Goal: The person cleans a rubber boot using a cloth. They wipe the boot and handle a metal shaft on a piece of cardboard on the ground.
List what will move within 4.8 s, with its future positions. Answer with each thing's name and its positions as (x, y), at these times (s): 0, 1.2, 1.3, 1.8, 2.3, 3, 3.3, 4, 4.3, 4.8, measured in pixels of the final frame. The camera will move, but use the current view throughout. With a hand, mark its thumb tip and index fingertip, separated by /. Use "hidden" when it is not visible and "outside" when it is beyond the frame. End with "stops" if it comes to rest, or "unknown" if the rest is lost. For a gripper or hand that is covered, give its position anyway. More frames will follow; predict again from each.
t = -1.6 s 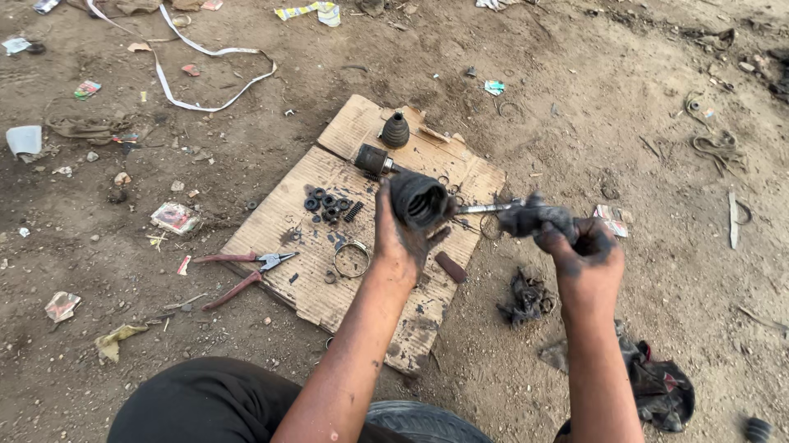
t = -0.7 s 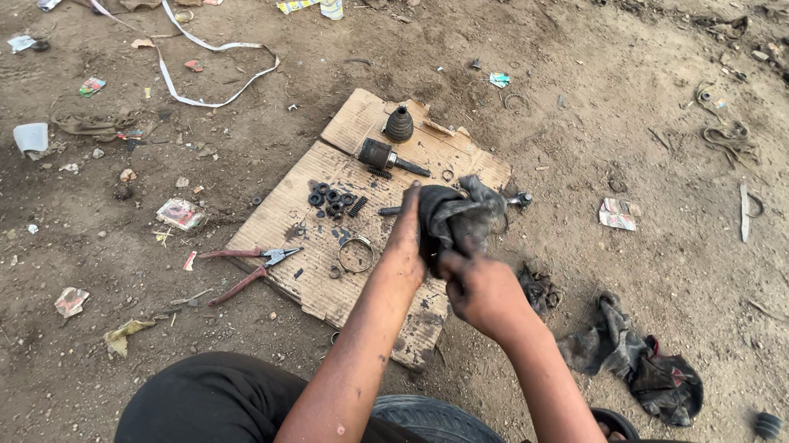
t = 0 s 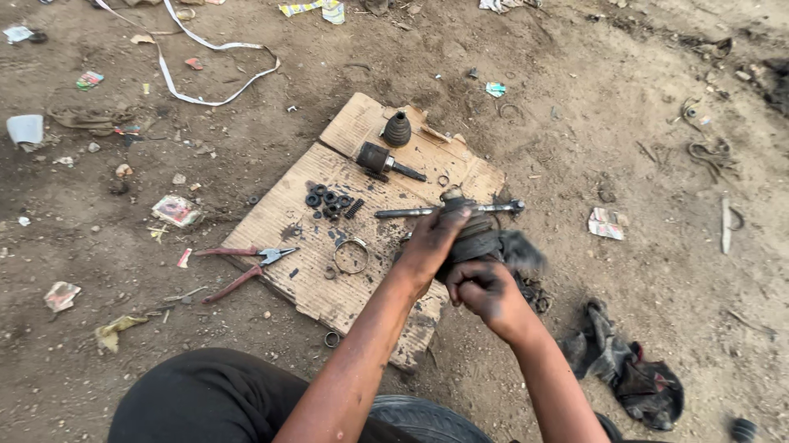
black ribbed rubber boot: (471, 234) (476, 220) (460, 216) (392, 194) (420, 201) (421, 208) (453, 223) (465, 234) (466, 234) (482, 221)
greasy dark grey cloth: (518, 252) (508, 249) (497, 227) (445, 242) (479, 249) (459, 247) (456, 269) (458, 285) (456, 294) (478, 290)
left hand: (464, 214)/(474, 219) (473, 211)/(487, 202) (446, 196)/(472, 194) (354, 167)/(390, 162) (364, 181)/(428, 176) (386, 180)/(440, 180) (431, 201)/(455, 199) (447, 208)/(467, 216) (441, 205)/(458, 209) (453, 189)/(482, 197)
right hand: (462, 292)/(455, 298) (507, 270)/(504, 288) (493, 265)/(495, 270) (478, 252)/(479, 231) (500, 248)/(522, 209) (459, 251)/(480, 229) (461, 250)/(487, 225) (465, 247)/(462, 234) (460, 247)/(489, 209) (490, 235)/(488, 215)

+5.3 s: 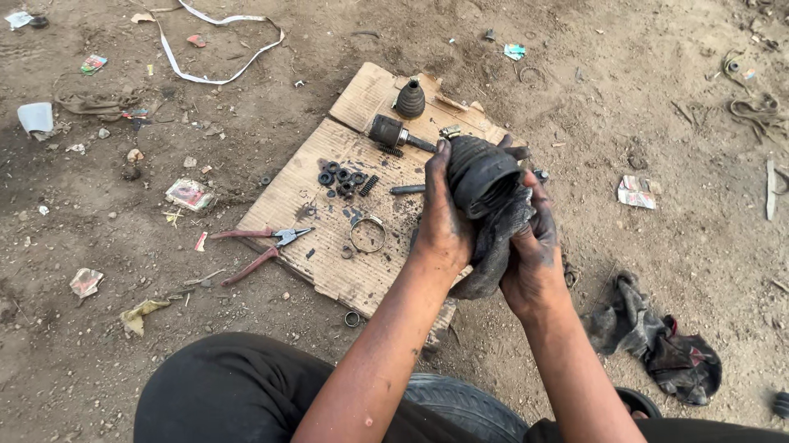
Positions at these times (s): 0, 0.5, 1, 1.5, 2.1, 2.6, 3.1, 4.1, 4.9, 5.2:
black ribbed rubber boot: (481, 176) (519, 193) (504, 213) (522, 211) (501, 186) (520, 198) (488, 178) (464, 175) (455, 186) (459, 186)
greasy dark grey cloth: (496, 240) (522, 234) (525, 240) (543, 231) (496, 235) (501, 253) (544, 222) (530, 232) (539, 250) (533, 242)
left hand: (435, 143)/(507, 138) (506, 178)/(514, 169) (510, 180)/(510, 202) (524, 186)/(516, 193) (476, 164)/(493, 155) (506, 183)/(508, 173) (459, 162)/(478, 155) (437, 154)/(457, 152) (430, 162)/(447, 161) (438, 166)/(448, 162)
right hand: (513, 217)/(522, 170) (529, 222)/(577, 162) (520, 226)/(556, 165) (539, 206)/(577, 160) (505, 216)/(535, 176) (504, 222)/(537, 180) (545, 214)/(619, 178) (588, 187)/(568, 190) (551, 233)/(576, 222) (561, 236)/(570, 227)

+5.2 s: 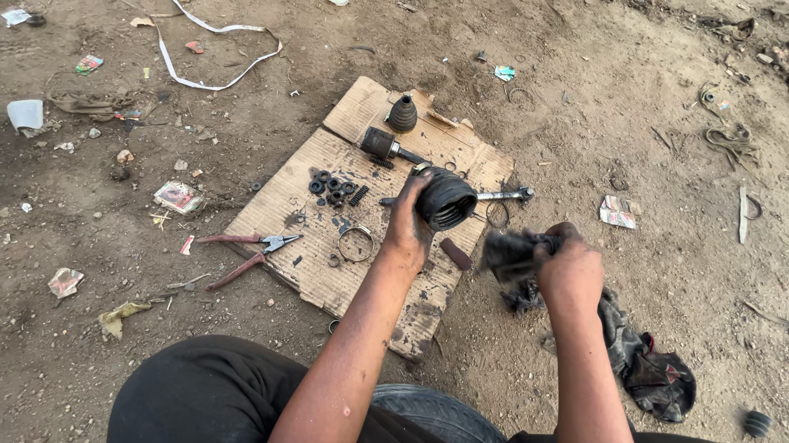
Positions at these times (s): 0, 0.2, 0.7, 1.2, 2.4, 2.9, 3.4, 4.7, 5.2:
black ribbed rubber boot: (444, 199) (450, 202) (452, 207) (447, 208) (486, 199) (434, 177) (428, 180) (483, 244) (453, 234)
greasy dark grey cloth: (514, 256) (520, 273) (458, 251) (482, 241) (458, 264) (468, 229) (475, 225) (510, 280) (525, 211)
left hand: (423, 179)/(434, 176) (433, 180)/(444, 178) (436, 182)/(451, 185) (427, 184)/(443, 186) (456, 168)/(497, 183) (395, 155)/(425, 150) (391, 153)/(423, 151) (478, 210)/(510, 222) (456, 205)/(469, 208)
right hand: (541, 251)/(550, 242) (543, 244)/(556, 235) (483, 230)/(478, 229) (504, 231)/(504, 230) (518, 249)/(503, 265) (541, 236)/(527, 223) (550, 223)/(529, 194) (604, 237)/(548, 172) (721, 233)/(621, 164)

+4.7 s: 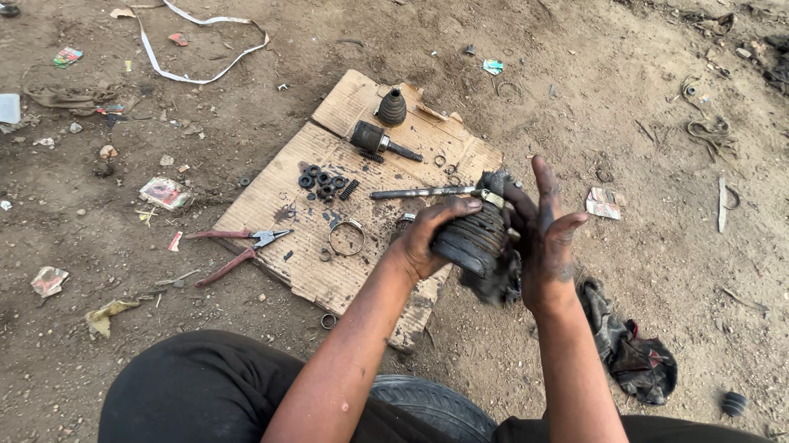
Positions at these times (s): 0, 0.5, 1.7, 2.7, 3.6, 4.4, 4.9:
black ribbed rubber boot: (473, 234) (444, 226) (424, 176) (403, 198) (390, 184) (416, 195) (423, 195)
greasy dark grey cloth: (499, 268) (514, 201) (436, 215) (443, 217) (425, 237) (441, 225) (409, 266)
left hand: (468, 200)/(499, 212) (446, 196)/(459, 200) (387, 150)/(425, 147) (381, 173)/(386, 160) (354, 163)/(385, 153) (387, 152)/(407, 166) (404, 156)/(425, 164)
right hand: (589, 224)/(536, 163) (700, 219)/(606, 153) (420, 273)/(419, 258) (415, 263)/(417, 264) (469, 240)/(465, 210) (447, 246)/(435, 218) (444, 261)/(432, 235)

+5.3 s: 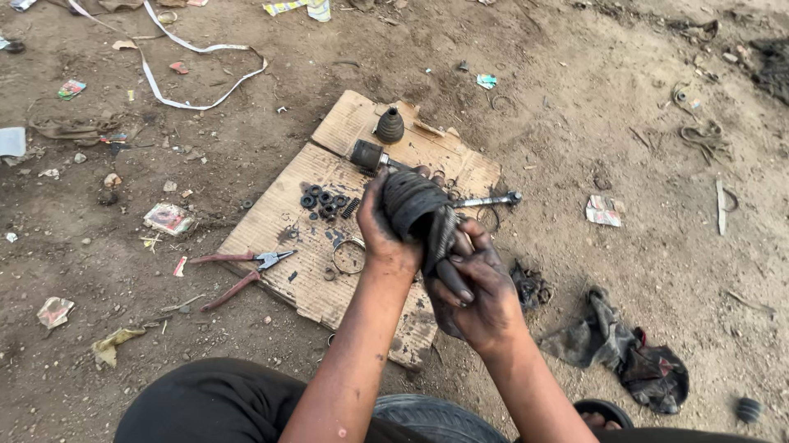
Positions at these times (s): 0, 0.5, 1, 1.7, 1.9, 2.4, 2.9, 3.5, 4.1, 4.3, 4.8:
black ribbed rubber boot: (413, 204) (414, 204) (432, 212) (435, 215) (439, 210) (430, 213) (444, 224) (439, 218) (453, 216) (406, 205) (421, 205)
greasy dark grey cloth: (441, 252) (457, 256) (454, 234) (433, 269) (433, 269) (467, 233) (463, 269) (453, 237) (442, 270) (429, 271) (492, 238)
left hand: (379, 175)/(406, 168) (376, 174)/(401, 168) (397, 179)/(427, 182) (394, 173)/(424, 185) (396, 179)/(418, 180) (407, 183)/(437, 180) (422, 185)/(461, 203) (425, 186)/(429, 189) (447, 201)/(442, 169) (381, 174)/(395, 169) (393, 172)/(413, 168)
right hand: (462, 263)/(469, 227) (507, 237)/(503, 218) (485, 257)/(467, 238) (452, 264)/(452, 246) (466, 255)/(473, 241) (476, 246)/(485, 210) (477, 240)/(495, 200) (456, 268)/(454, 255) (488, 271)/(480, 282) (500, 260)/(488, 270) (531, 237)/(527, 204)

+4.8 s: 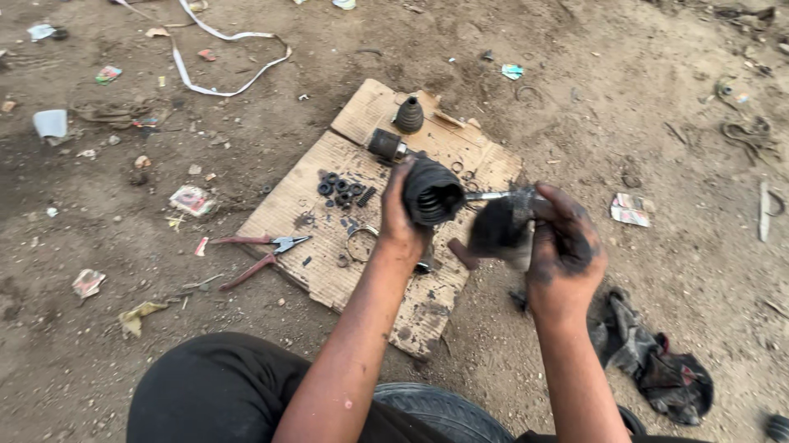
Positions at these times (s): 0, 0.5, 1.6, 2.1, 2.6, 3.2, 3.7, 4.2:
black ribbed rubber boot: (432, 192) (450, 198) (424, 183) (444, 193) (450, 197) (439, 198) (401, 183) (426, 192)
greasy dark grey cloth: (502, 226) (467, 228) (446, 220) (468, 246) (431, 267) (439, 242) (462, 221) (477, 231)
left hand: (404, 157)/(425, 154) (427, 166)/(452, 171) (394, 155)/(409, 149) (422, 163)/(435, 163) (438, 170)/(431, 154) (427, 177)/(425, 151) (369, 159)/(391, 154) (394, 163)/(427, 159)
right hand: (542, 228)/(540, 193) (490, 247)/(474, 236) (479, 238)/(495, 237) (490, 244)/(488, 210) (462, 272)/(449, 272) (468, 262)/(479, 266) (517, 243)/(529, 202) (529, 222)/(556, 182)

